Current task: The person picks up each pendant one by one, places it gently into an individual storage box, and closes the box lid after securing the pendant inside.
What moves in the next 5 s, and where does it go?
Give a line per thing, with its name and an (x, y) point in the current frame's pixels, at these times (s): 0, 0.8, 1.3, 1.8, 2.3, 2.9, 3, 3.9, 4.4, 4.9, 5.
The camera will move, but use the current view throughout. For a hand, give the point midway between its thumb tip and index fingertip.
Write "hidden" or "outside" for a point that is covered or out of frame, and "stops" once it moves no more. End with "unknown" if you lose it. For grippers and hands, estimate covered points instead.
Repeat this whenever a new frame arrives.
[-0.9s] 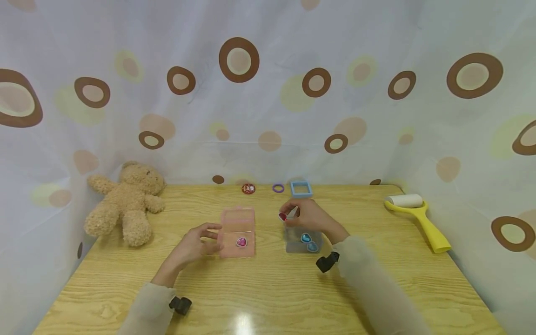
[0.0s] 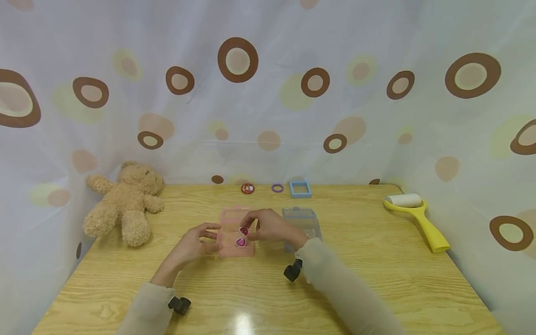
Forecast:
right hand: (252, 231) (247, 238) (248, 238) (248, 234) (254, 215) (256, 215) (255, 215) (257, 206) stops

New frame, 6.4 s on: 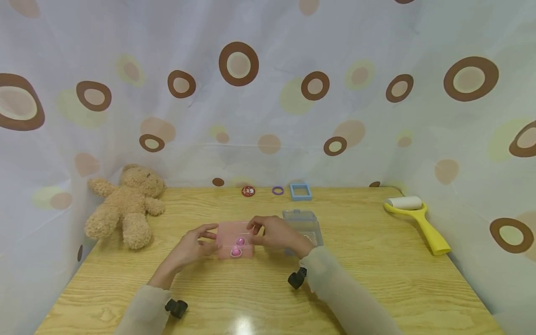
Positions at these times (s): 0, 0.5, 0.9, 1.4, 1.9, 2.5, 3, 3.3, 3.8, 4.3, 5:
left hand: (228, 231) (227, 232) (226, 227) (231, 221) (253, 221) (280, 227) (294, 234) stops
right hand: (256, 232) (257, 232) (266, 223) (285, 213) (302, 207) (315, 206) (318, 209) (318, 211) (318, 211) (322, 202) (326, 203)

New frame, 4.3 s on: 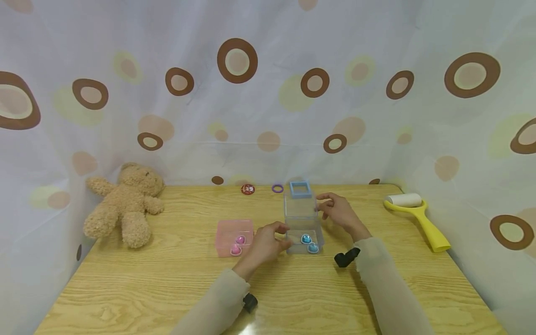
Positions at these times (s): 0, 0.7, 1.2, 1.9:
right hand: (322, 200) (325, 201) (323, 217) (322, 226)

